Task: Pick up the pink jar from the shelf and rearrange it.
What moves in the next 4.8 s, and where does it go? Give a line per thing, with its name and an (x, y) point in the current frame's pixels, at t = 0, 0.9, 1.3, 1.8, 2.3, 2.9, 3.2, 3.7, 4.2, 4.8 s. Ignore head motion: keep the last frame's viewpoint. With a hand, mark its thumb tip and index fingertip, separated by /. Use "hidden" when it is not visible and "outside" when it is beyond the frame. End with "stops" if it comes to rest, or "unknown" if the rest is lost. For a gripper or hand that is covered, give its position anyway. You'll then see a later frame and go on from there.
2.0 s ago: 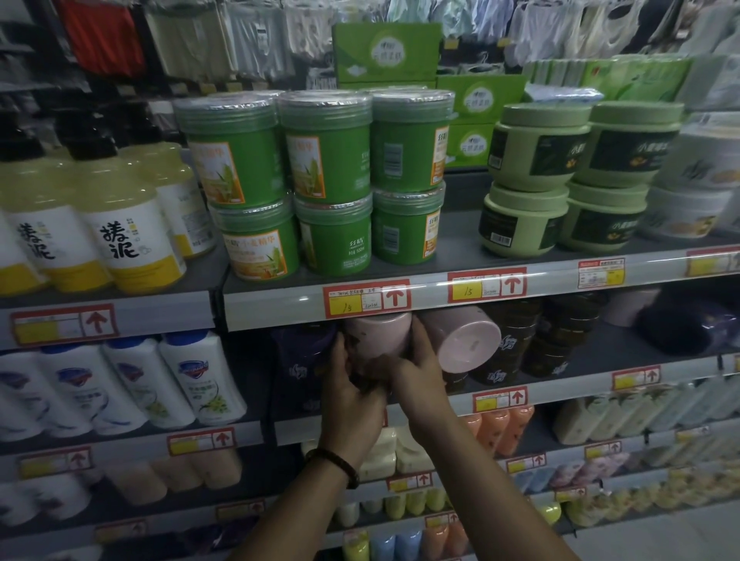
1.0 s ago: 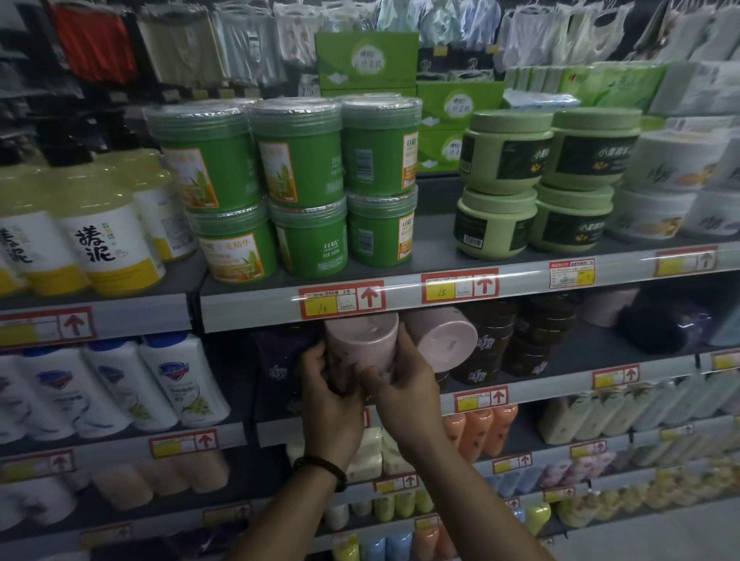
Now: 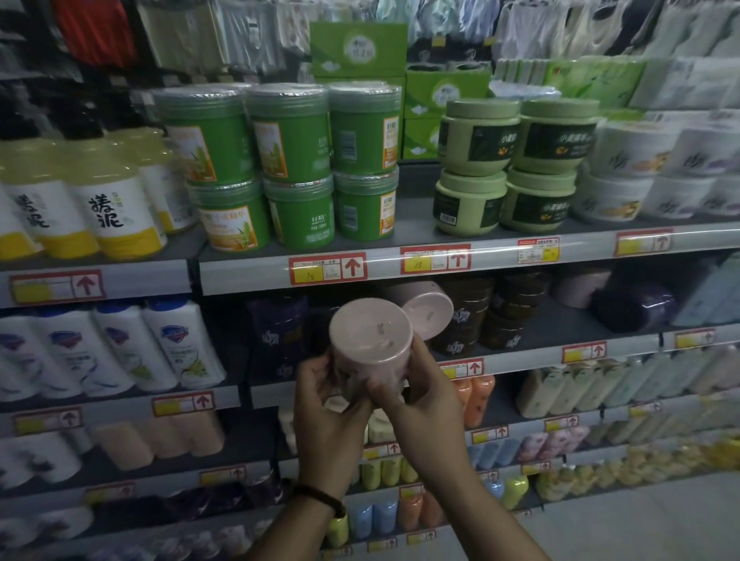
pink jar: (370, 344) (531, 345) (624, 337) (658, 324) (630, 310) (592, 301) (587, 300) stops
left hand: (377, 388)/(340, 357) (553, 404)/(506, 347) (651, 385)/(598, 341) (685, 376)/(636, 328) (652, 351)/(607, 308) (598, 341)/(572, 294) (587, 339)/(567, 290) (589, 342)/(570, 295) (595, 342)/(569, 299) (591, 338)/(563, 302)
right hand: (374, 385)/(402, 324) (539, 388)/(567, 331) (638, 375)/(661, 320) (677, 356)/(692, 304) (646, 336)/(659, 292) (614, 336)/(612, 283) (607, 329)/(604, 281) (607, 331)/(597, 282) (599, 334)/(595, 286) (607, 332)/(603, 293)

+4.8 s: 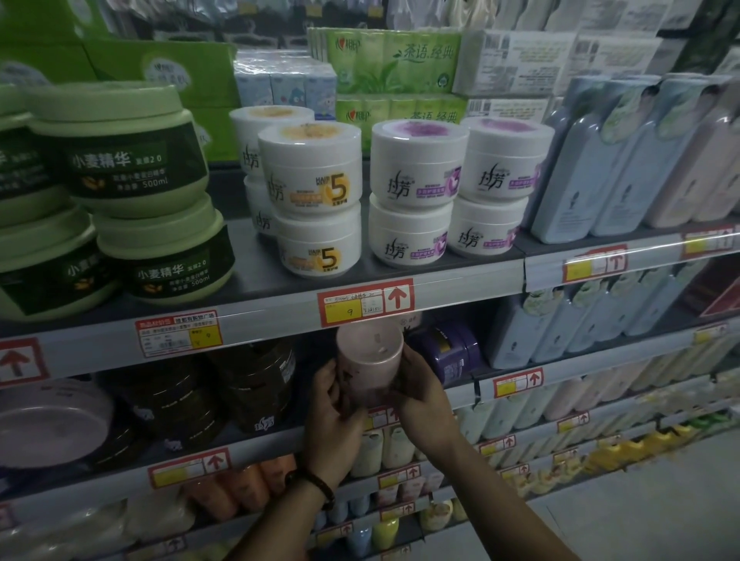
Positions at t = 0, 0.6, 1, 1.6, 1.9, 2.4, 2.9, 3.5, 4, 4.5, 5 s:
purple jar: (444, 352) (444, 352) (444, 352) (443, 353) (440, 354) (441, 354) (442, 356) (457, 364) (446, 386) (410, 412) (387, 444)
left hand: (365, 409)/(339, 359) (391, 417)/(382, 383) (435, 426)/(429, 378) (464, 404)/(430, 349) (461, 397)/(445, 350) (473, 390)/(455, 352) (472, 400)/(445, 351) (467, 441)/(457, 368) (452, 494)/(435, 397) (397, 554)/(390, 436) (352, 496)/(329, 445)
right hand: (386, 398)/(389, 343) (432, 396)/(426, 374) (468, 384)/(466, 372) (473, 355)/(480, 331) (468, 354)/(466, 334) (465, 355)/(461, 339) (466, 361)/(466, 343) (449, 396)/(479, 354) (415, 437)/(473, 371) (379, 473)/(440, 399) (353, 528)/(418, 431)

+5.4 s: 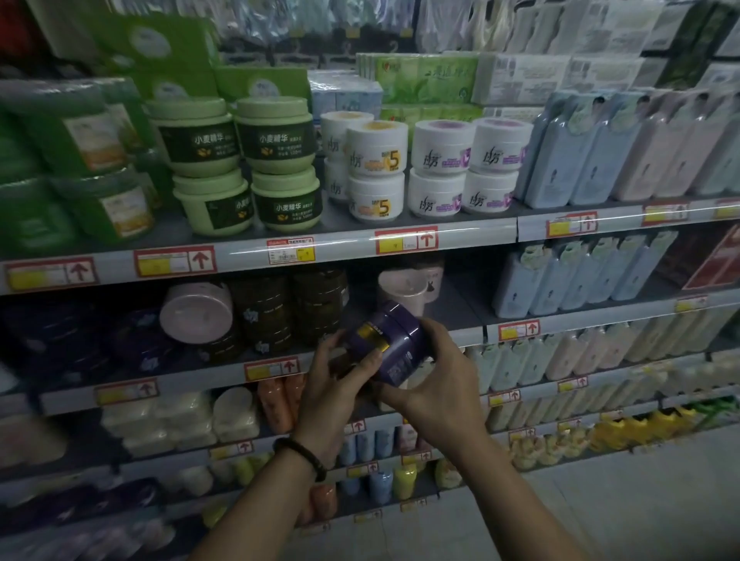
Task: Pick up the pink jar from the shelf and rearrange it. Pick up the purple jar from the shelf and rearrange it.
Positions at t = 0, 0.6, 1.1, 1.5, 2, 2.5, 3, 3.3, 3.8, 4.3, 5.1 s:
purple jar: (387, 344) (277, 360) (141, 369) (61, 375) (48, 348) (58, 331) (60, 326) (74, 327) (75, 322) (91, 321) (94, 316)
left hand: (382, 352)/(357, 328) (278, 376)/(263, 345) (140, 391)/(147, 358) (52, 399)/(75, 363) (36, 372)/(55, 344) (48, 354)/(66, 332) (60, 352)/(78, 332) (70, 358)/(83, 337) (78, 355)/(86, 329) (93, 355)/(98, 337) (113, 349)/(121, 342)
right hand: (374, 386)/(408, 321) (280, 405)/(308, 325) (147, 412)/(222, 336) (93, 399)/(139, 370) (81, 367)/(110, 338) (82, 356)/(120, 334) (78, 356)/(107, 332) (84, 362)/(123, 329) (83, 354)/(125, 320) (108, 350)/(141, 312) (103, 337)/(133, 303)

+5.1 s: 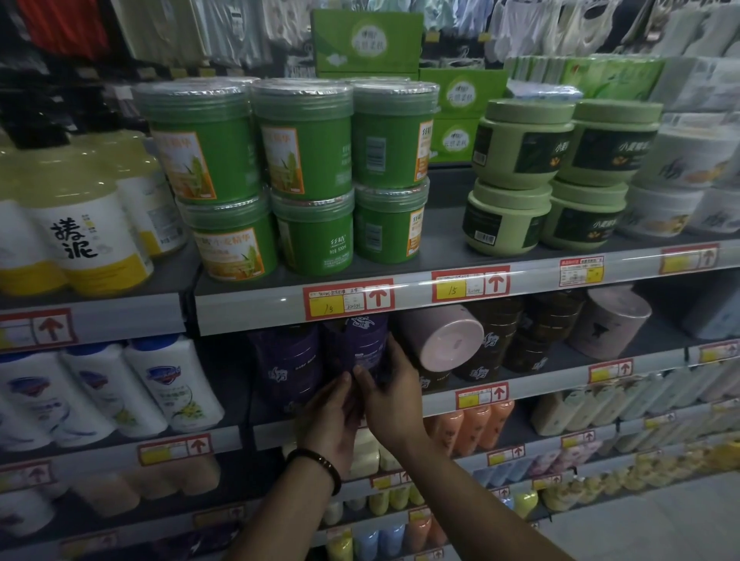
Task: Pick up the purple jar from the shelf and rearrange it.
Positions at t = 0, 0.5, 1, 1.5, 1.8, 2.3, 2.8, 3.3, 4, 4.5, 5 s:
pink jar: (444, 337) (444, 337) (444, 337) (445, 336) (443, 337) (445, 337) (444, 348) (445, 349) (447, 352) (462, 362) (509, 374)
left hand: (352, 379)/(359, 371) (350, 377)/(363, 371) (376, 378)/(396, 377) (432, 350)/(411, 325) (439, 334)/(404, 309) (436, 322)/(415, 310) (436, 342)/(419, 333) (436, 330)/(449, 346) (450, 342)/(451, 350) (466, 364)/(458, 360) (524, 386)/(502, 369)
right hand: (356, 367)/(374, 327) (360, 369)/(376, 333) (387, 388)/(388, 370) (483, 344)/(493, 329) (481, 332)/(485, 314) (474, 331)/(473, 319) (490, 341)/(485, 345) (482, 333)/(478, 343) (488, 345)/(472, 351) (515, 365)/(495, 359) (562, 388)/(552, 377)

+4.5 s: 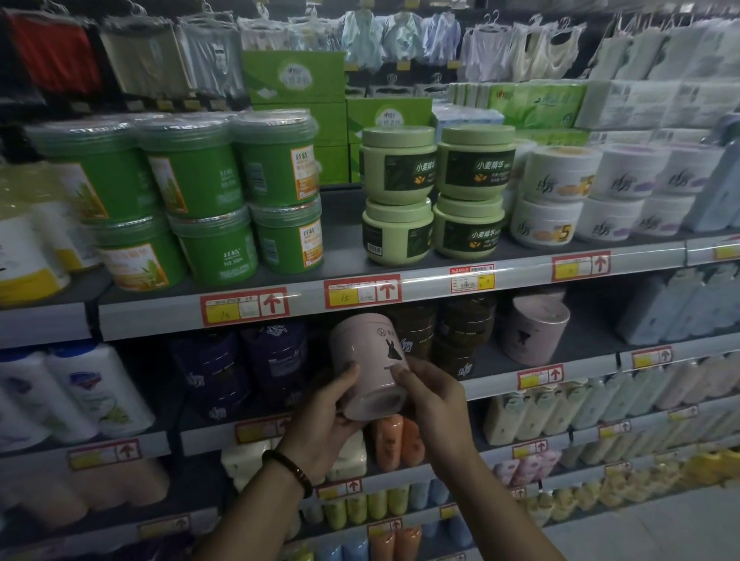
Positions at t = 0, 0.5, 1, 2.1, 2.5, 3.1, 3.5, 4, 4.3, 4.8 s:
pink jar: (369, 365) (411, 377) (472, 376) (595, 366) (615, 360) (625, 359) (624, 349) (617, 334) (612, 330) (597, 321)
left hand: (358, 366)/(364, 364) (404, 385)/(400, 371) (472, 374)/(461, 368) (627, 361)/(585, 352) (636, 357)/(614, 352) (659, 359)/(612, 343) (656, 347)/(609, 337) (639, 332)/(605, 324) (632, 329)/(610, 308) (636, 341)/(596, 304)
right hand: (396, 365)/(389, 361) (442, 387)/(440, 377) (513, 391)/(507, 382) (647, 389)/(645, 361) (661, 383)/(661, 356) (663, 380)/(655, 354) (668, 356)/(651, 344) (653, 344)/(641, 326) (644, 341)/(633, 318) (625, 335)/(618, 310)

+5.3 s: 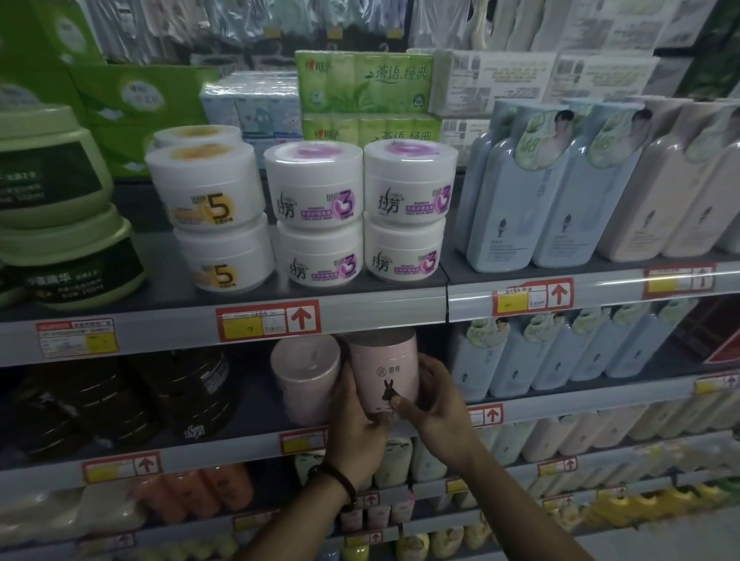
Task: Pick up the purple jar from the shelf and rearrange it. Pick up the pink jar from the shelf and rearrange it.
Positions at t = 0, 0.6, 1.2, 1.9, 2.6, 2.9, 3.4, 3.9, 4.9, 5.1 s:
left hand: (399, 410)/(367, 349) (391, 406)/(362, 343) (388, 406)/(360, 345) (393, 404)/(354, 345) (393, 427)/(368, 361) (393, 432)/(372, 359) (376, 424)/(370, 384) (321, 443)/(325, 416) (83, 500)/(78, 473) (52, 494)/(50, 462)
right hand: (395, 400)/(411, 360) (394, 399)/(415, 359) (396, 402)/(414, 358) (397, 404)/(412, 357) (395, 407)/(412, 361) (402, 405)/(413, 361) (405, 400)/(414, 379) (351, 421)/(344, 421) (111, 477)/(98, 473) (99, 479)/(84, 471)

